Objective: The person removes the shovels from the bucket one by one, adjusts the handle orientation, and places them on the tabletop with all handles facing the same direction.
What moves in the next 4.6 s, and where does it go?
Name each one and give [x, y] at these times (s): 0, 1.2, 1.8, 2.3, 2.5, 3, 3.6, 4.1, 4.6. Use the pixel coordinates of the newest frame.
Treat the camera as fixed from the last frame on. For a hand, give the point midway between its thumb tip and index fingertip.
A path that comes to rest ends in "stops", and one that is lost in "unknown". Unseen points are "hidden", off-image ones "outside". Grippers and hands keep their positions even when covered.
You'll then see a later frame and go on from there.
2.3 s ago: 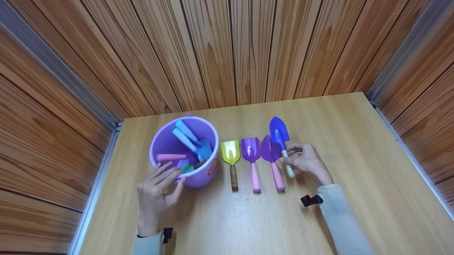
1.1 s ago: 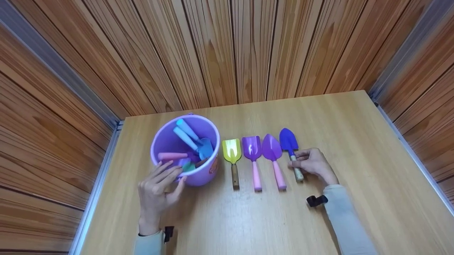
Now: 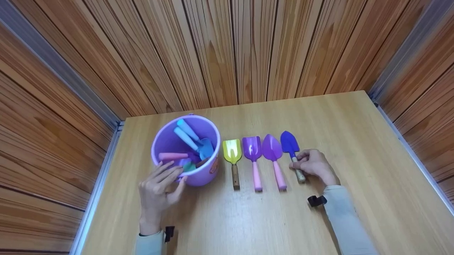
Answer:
light blue rounded shovel: [194, 145] [194, 145] [194, 145] [194, 145] [175, 132] [183, 128] [193, 128] [194, 144] [196, 126]
right hand: [297, 163] [267, 130] [197, 145] [189, 152] [190, 153] [198, 150] [202, 143] [200, 126] [217, 121]

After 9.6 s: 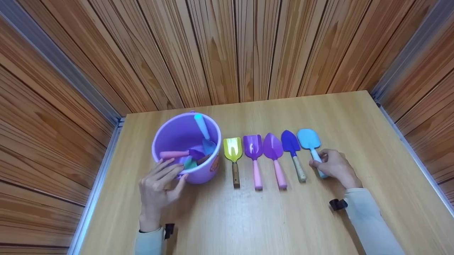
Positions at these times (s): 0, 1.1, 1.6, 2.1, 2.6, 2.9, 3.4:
light blue pointed trowel: [206, 136] [206, 136] [206, 136] [206, 136] [200, 120] [202, 121] [203, 130]
right hand: [316, 161] [283, 131] [229, 126] [199, 139] [205, 142] [207, 136] [206, 121]

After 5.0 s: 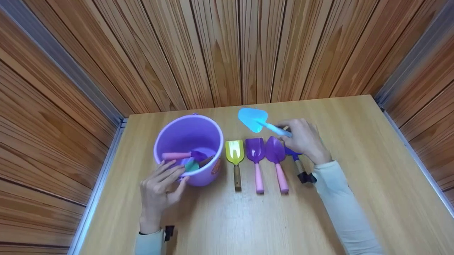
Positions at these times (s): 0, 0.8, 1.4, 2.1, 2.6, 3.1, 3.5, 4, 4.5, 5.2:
light blue pointed trowel: [265, 125] [291, 136] [308, 139] [327, 147] [336, 151] [340, 153] [339, 153] [339, 153] [339, 153] hidden
right hand: [279, 132] [301, 147] [316, 150] [330, 157] [340, 160] [345, 161] [344, 162] [344, 163] [344, 161] [307, 133]

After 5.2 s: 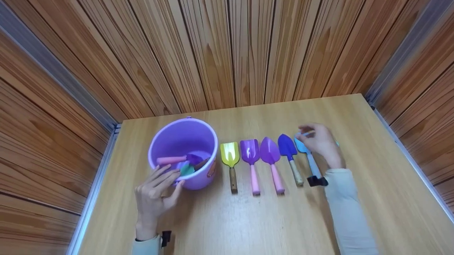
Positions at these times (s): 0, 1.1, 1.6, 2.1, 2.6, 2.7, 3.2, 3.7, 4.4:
green shovel with brown handle: [192, 169] [192, 169] [188, 168] [189, 167] [191, 163] [192, 162] [196, 153] [218, 140] [259, 141]
right hand: [301, 133] [190, 160] [198, 165] [197, 164] [200, 157] [202, 156] [206, 153] [233, 149] [268, 149]

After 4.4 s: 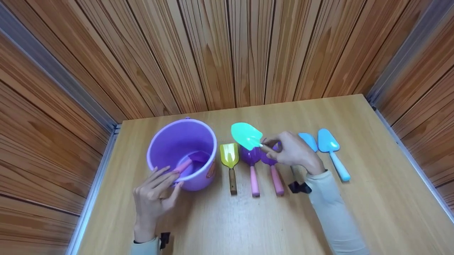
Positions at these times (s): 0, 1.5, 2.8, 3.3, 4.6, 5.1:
green shovel with brown handle: [258, 142] [327, 132] [355, 147] stops
right hand: [267, 151] [334, 139] [362, 155] [359, 154] [314, 120] [236, 121]

